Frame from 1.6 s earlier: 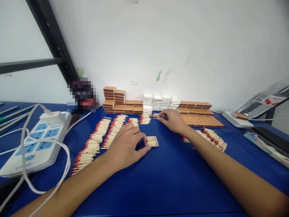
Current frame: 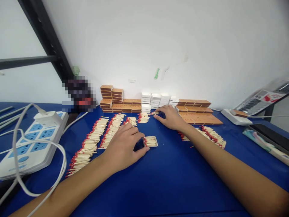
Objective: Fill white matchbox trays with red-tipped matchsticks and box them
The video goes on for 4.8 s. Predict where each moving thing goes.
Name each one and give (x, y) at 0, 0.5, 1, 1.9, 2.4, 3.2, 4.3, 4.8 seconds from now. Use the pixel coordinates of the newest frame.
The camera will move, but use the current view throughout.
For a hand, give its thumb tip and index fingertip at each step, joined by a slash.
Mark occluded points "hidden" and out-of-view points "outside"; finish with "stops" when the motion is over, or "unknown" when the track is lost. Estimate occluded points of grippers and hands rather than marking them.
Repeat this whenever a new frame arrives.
small cluster of matchsticks: (154, 113) (156, 121) (157, 122) (158, 123) (156, 123) (158, 121) (158, 122) hidden
right hand: (155, 115)/(156, 113) (159, 120)/(161, 122) (160, 121)/(162, 123) (160, 125)/(160, 125) (158, 125)/(160, 126) (161, 120)/(162, 121) (163, 120)/(164, 122) (155, 134)/(157, 136)

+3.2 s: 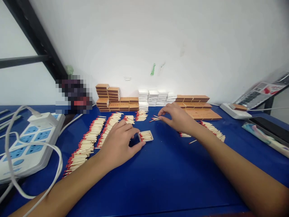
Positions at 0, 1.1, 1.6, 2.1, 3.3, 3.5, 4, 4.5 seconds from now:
right hand: (158, 117)/(159, 118) (160, 118)/(162, 120) (152, 132)/(154, 133) (148, 134)/(150, 136) (157, 123)/(160, 125) (156, 120)/(157, 120) (149, 130)/(151, 132) (151, 123)/(153, 125)

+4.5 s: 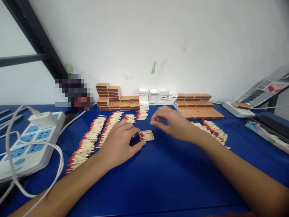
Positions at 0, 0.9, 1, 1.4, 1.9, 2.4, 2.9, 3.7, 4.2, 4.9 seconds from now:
red-tipped matchstick: hidden (150, 124) (145, 132) hidden hidden hidden hidden hidden hidden hidden
left hand: (145, 141)/(141, 136) (144, 141)/(140, 135) (144, 141)/(140, 135) (144, 141)/(141, 134) (144, 138)/(140, 133) (140, 137)/(140, 139) (142, 138)/(144, 139) (145, 139)/(145, 139) (145, 139)/(146, 135) (146, 141)/(146, 131)
right hand: (152, 122)/(154, 124) (152, 123)/(155, 127) (149, 128)/(152, 132) (149, 131)/(150, 133) (152, 133)/(154, 133) (151, 133)/(154, 134) (150, 131)/(153, 133) (150, 131)/(152, 133) (151, 130)/(149, 132) (149, 128)/(149, 130)

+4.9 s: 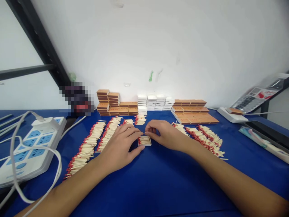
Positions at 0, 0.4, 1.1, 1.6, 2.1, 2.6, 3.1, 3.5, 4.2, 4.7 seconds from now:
white matchbox tray with matches: (144, 141) (145, 143) (144, 143) (144, 143) (143, 141) (141, 137) (141, 135) (142, 136) (141, 134) (141, 132)
brown matchbox sleeve: (133, 110) (133, 110) (131, 109) (130, 108) (136, 104) (160, 136) (157, 134) (155, 135) (154, 133) (153, 130)
left hand: (144, 146)/(145, 136) (144, 147)/(140, 142) (143, 147)/(140, 142) (143, 148)/(141, 142) (143, 146)/(140, 140) (140, 141)/(137, 136) (140, 141)/(137, 135) (141, 141)/(138, 136) (141, 139)/(138, 133) (142, 138)/(139, 132)
right hand: (147, 133)/(147, 135) (141, 118)/(141, 116) (133, 108)/(134, 107) (134, 110)/(133, 106) (138, 104)/(137, 97) (159, 139)/(159, 132) (155, 141)/(155, 132) (154, 140)/(152, 133) (151, 141)/(151, 132) (150, 136)/(149, 127)

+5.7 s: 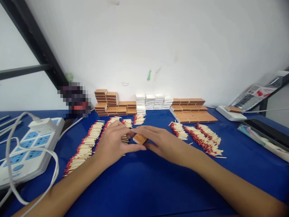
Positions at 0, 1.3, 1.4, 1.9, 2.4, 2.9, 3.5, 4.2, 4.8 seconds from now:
brown matchbox sleeve: (140, 139) (179, 110) stops
empty white matchbox tray: hidden (139, 108) (139, 108) (139, 108) (139, 108) (139, 108) (141, 149) (139, 150) (139, 151)
left hand: (144, 147)/(130, 141) (138, 139)/(139, 138) (138, 139)/(139, 137) (138, 140)/(139, 137) (139, 142)/(139, 142) (138, 140)/(139, 140) (147, 157)/(145, 143) (146, 157)/(145, 144) (145, 156)/(145, 144)
right hand: (143, 143)/(129, 133) (184, 113)/(180, 109) (184, 113)/(180, 109) (183, 112)/(181, 109) (161, 116)/(161, 118) (144, 110)/(144, 111) (150, 119)/(150, 120) (149, 118)/(142, 116) (138, 118)/(137, 117)

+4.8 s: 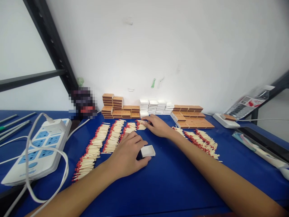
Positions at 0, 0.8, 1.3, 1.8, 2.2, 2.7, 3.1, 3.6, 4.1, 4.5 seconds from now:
empty white matchbox tray: (148, 151) (146, 153) (147, 152) (147, 149) (149, 148) (150, 147) (150, 147) (147, 143) (150, 146) (150, 146)
bunch of red-tipped matchsticks: (142, 125) (142, 125) (145, 125) (148, 130) stops
red-tipped matchstick: hidden hidden hidden hidden (151, 138) (150, 139) (150, 140) (147, 147) hidden hidden
left hand: (150, 157)/(150, 147) (149, 158)/(150, 148) (149, 157)/(150, 147) (149, 157)/(148, 143) (148, 158)/(143, 149) (147, 153)/(144, 147) (146, 153)/(143, 147) (146, 149)/(143, 142) (148, 152)/(145, 145) (147, 152)/(145, 146)
right hand: (143, 122)/(141, 120) (141, 128)/(141, 119) (142, 127)/(141, 123) (150, 135)/(149, 128) (151, 139)/(154, 139) (153, 139)/(154, 141) (152, 137)/(153, 141) (148, 143)/(149, 145) (154, 136)/(154, 136) (156, 136)/(158, 138)

